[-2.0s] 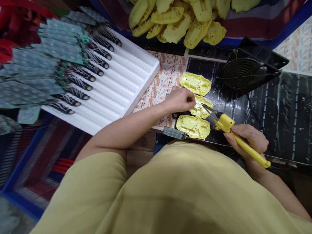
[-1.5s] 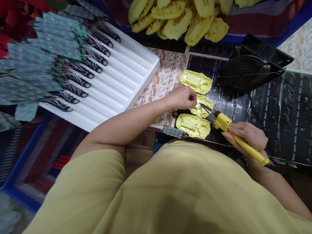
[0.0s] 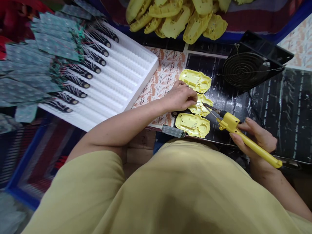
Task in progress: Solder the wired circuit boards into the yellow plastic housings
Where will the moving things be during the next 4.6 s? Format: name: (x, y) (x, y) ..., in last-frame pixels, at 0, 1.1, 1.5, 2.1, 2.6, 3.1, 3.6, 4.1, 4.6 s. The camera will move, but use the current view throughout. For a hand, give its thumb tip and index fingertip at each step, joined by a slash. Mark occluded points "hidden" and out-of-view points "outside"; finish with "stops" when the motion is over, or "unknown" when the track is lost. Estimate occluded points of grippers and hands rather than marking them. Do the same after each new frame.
yellow soldering gun: (241, 135) (240, 136) (236, 135) (245, 128) (227, 101) (212, 83) (206, 81) (265, 108) (240, 106)
wired circuit board: hidden hidden (169, 94) (170, 94) (172, 98) (175, 101) stops
wired circuit board: hidden hidden hidden hidden hidden (52, 20) (131, 65) hidden hidden
left hand: (193, 103)/(193, 105) (191, 103)/(192, 107) (191, 103)/(192, 106) (192, 103)/(192, 106) (191, 87)/(193, 78) (78, 23)/(82, 36) (125, 23)/(134, 37) (192, 85)/(196, 86) (193, 85)/(195, 87)
right hand: (230, 130)/(241, 119) (226, 133)/(235, 136) (221, 133)/(230, 136) (230, 126)/(243, 114) (215, 107)/(211, 102) (203, 93)/(202, 88) (200, 90)/(198, 87) (245, 107)/(262, 83) (226, 107)/(232, 106)

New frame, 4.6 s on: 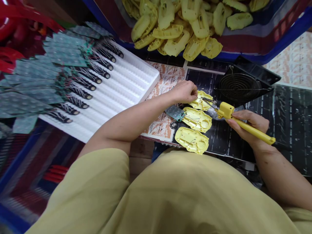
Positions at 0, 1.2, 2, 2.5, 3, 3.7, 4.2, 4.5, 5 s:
yellow soldering gun: (236, 120) (243, 122) (242, 128) (232, 128) (235, 129) (254, 135) (268, 138) (270, 139) (263, 141)
yellow plastic housing: (197, 120) (197, 120) (197, 120) (197, 120) (197, 120) (197, 120) (201, 121) (202, 120) (204, 112)
yellow plastic housing: (201, 100) (201, 100) (201, 100) (201, 100) (201, 100) (201, 100) (189, 102) (188, 102) (187, 100)
wired circuit board: (175, 113) (175, 113) (175, 113) (175, 113) (175, 113) (177, 116) (179, 122) (181, 120) (184, 120)
left hand: (192, 98)/(194, 99) (193, 98)/(195, 98) (191, 98)/(194, 98) (191, 100)/(194, 102) (191, 101)/(193, 102) (178, 127)/(185, 103) (177, 114)/(184, 110) (180, 149)/(187, 122) (181, 134)/(186, 118)
right hand: (224, 120)/(229, 118) (229, 122)/(240, 109) (227, 126)/(237, 116) (217, 127)/(226, 127) (220, 127)/(229, 128) (239, 132)/(252, 122) (248, 135)/(263, 129) (254, 136)/(270, 128) (248, 144)/(263, 128)

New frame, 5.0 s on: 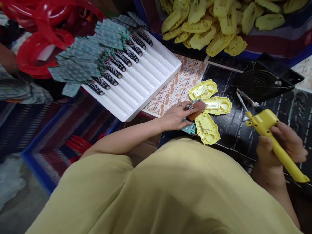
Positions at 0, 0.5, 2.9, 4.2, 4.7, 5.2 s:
yellow soldering gun: (272, 136) (269, 150) (307, 146) hidden (298, 134) (296, 134)
yellow plastic housing: (217, 105) (210, 100) hidden hidden hidden hidden
yellow plastic housing: (203, 90) (193, 90) hidden hidden hidden hidden
wired circuit board: (189, 129) (187, 121) hidden hidden hidden hidden
yellow plastic housing: hidden hidden hidden hidden (248, 51) outside
left hand: (191, 123)/(198, 110) (187, 115)/(193, 108) (180, 116)/(179, 115) (212, 36)/(209, 38) (228, 69)/(247, 45) outside
right hand: (256, 137)/(274, 125) (258, 149)/(264, 138) (288, 136)/(286, 131) unknown

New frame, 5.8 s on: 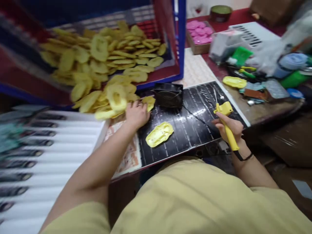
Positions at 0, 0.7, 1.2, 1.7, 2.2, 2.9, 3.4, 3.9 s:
yellow soldering gun: (226, 122) (272, 134) (217, 118) (200, 122) (185, 127) (187, 127) (183, 130) (182, 133)
yellow plastic housing: (159, 134) (159, 134) (159, 134) (159, 134) (163, 144) (164, 143) stops
yellow plastic housing: (147, 103) (155, 121) (153, 130) stops
yellow plastic housing: hidden hidden (134, 106) (134, 112) (142, 124) (142, 124) (143, 120) (148, 116)
yellow plastic housing: hidden hidden hidden (130, 116) (130, 116) (128, 95) (133, 108) (133, 108)
left hand: (154, 109)/(151, 101) (156, 133)/(153, 122) (139, 118)/(140, 105) (121, 112)/(122, 104) (129, 119)/(135, 112) (131, 104)/(133, 89) (138, 115)/(131, 106) (147, 122)/(152, 112)
right hand: (216, 123)/(216, 113) (276, 134)/(273, 122) (207, 126)/(211, 111) (189, 129)/(189, 128) (176, 138)/(176, 135) (180, 132)/(175, 133) (176, 140)/(175, 138) (175, 142)/(172, 140)

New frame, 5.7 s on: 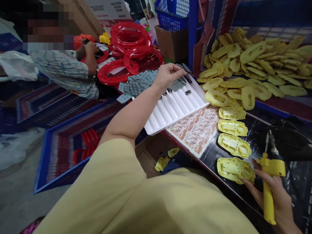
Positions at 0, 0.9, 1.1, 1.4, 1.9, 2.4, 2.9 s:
yellow soldering gun: (269, 179) (308, 233) outside outside outside outside outside
wired circuit board: (176, 83) (207, 137) stops
left hand: (184, 70)/(183, 73) (224, 155)/(225, 156) (225, 155)/(225, 158) stops
right hand: (244, 177)/(252, 168) (270, 213)/(282, 203) outside (269, 222)/(284, 224) (271, 220)/(282, 225) (262, 219)/(272, 227) (270, 222)/(280, 230)

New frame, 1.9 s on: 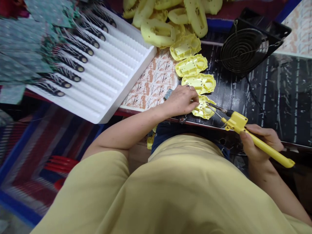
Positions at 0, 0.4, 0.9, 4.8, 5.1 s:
yellow soldering gun: (250, 134) (244, 136) (261, 135) (236, 89) (216, 87)
yellow plastic housing: (199, 83) (199, 83) (199, 83) (199, 83) (194, 88)
wired circuit board: (169, 95) (169, 95) (169, 94) (177, 102) (177, 102)
wired circuit board: hidden hidden hidden (95, 25) (132, 50)
left hand: (193, 103)/(195, 105) (194, 103)/(196, 105) (194, 103)/(196, 105) outside (187, 80)/(186, 80)
right hand: (237, 131)/(245, 129) (231, 134)/(238, 135) (237, 133)/(243, 134) (219, 97)/(219, 85) (205, 93)/(202, 90)

